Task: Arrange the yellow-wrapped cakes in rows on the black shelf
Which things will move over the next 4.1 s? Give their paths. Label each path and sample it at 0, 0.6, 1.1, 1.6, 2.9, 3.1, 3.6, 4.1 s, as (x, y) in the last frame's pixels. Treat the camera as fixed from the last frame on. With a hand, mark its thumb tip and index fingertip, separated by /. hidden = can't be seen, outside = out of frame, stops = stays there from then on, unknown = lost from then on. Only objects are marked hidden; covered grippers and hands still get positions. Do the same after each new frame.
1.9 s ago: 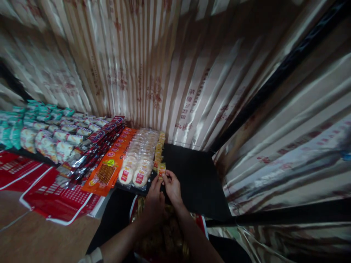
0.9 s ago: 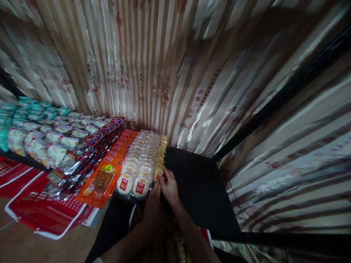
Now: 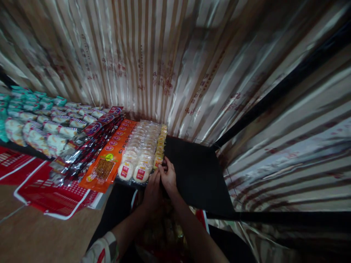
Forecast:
left hand: (159, 184)/(162, 172) (153, 220)/(157, 206) (154, 217)/(159, 210) (159, 223)/(162, 213) (157, 191)/(160, 178) (157, 191)/(159, 178) (157, 192)/(160, 180) (154, 227)/(157, 216)
right hand: (161, 165)/(164, 158) (163, 214)/(158, 207) (164, 214)/(160, 207) (167, 216)/(167, 212) (161, 171)/(164, 161) (160, 171)/(161, 163) (160, 172)/(162, 164) (163, 212)/(159, 210)

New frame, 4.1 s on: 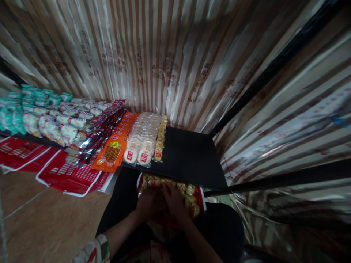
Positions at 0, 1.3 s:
left hand: (158, 200)/(161, 193) (181, 173)/(184, 177)
right hand: (165, 187)/(162, 186) (185, 167)/(182, 161)

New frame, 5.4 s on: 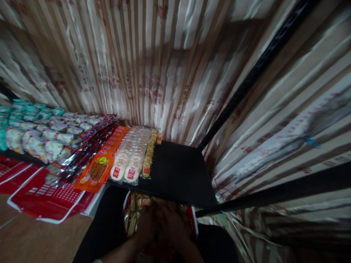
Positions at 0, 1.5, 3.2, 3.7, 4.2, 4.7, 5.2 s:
yellow-wrapped cake: hidden hidden hidden hidden hidden (154, 193) (164, 165)
left hand: (155, 216)/(156, 206) (163, 150)/(162, 146) (164, 190)/(165, 181) (142, 208)/(143, 199) (139, 207)/(142, 202) (150, 201)/(151, 199) (163, 180)/(162, 169)
right hand: (164, 216)/(157, 208) (161, 143)/(162, 140) (165, 179)/(162, 173) (149, 207)/(146, 201) unknown

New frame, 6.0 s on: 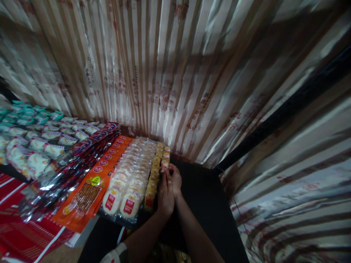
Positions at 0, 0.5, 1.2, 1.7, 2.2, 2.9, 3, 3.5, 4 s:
yellow-wrapped cake: hidden hidden hidden hidden hidden (169, 255) (170, 247) (174, 203) (165, 175)
left hand: (169, 181)/(166, 173) (169, 181)/(166, 173) (173, 233)/(178, 222) (154, 262)/(158, 244) unknown
right hand: (166, 169)/(167, 165) (167, 169)/(168, 164) (178, 219)/(173, 209) (170, 258)/(165, 246) outside/(165, 250) (182, 260)/(182, 247) (181, 255)/(182, 240) (177, 204)/(181, 192) (168, 177)/(170, 169)

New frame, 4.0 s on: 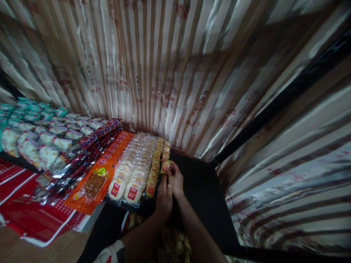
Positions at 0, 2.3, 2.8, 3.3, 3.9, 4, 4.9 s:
yellow-wrapped cake: hidden hidden hidden (157, 236) (168, 222) (168, 222) (166, 173)
left hand: (169, 185)/(167, 176) (144, 212)/(146, 204) unknown

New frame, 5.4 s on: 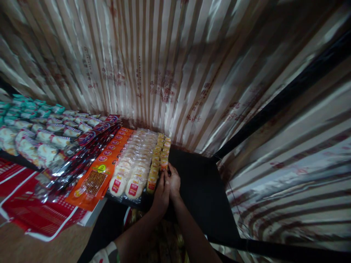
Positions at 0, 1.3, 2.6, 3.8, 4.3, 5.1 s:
left hand: (167, 182)/(164, 172) (167, 177)/(167, 170) (169, 175)/(165, 167) (169, 176)/(167, 167) (168, 177)/(168, 168) (171, 196)/(175, 188)
right hand: (165, 169)/(166, 162) (175, 159)/(169, 153) unknown

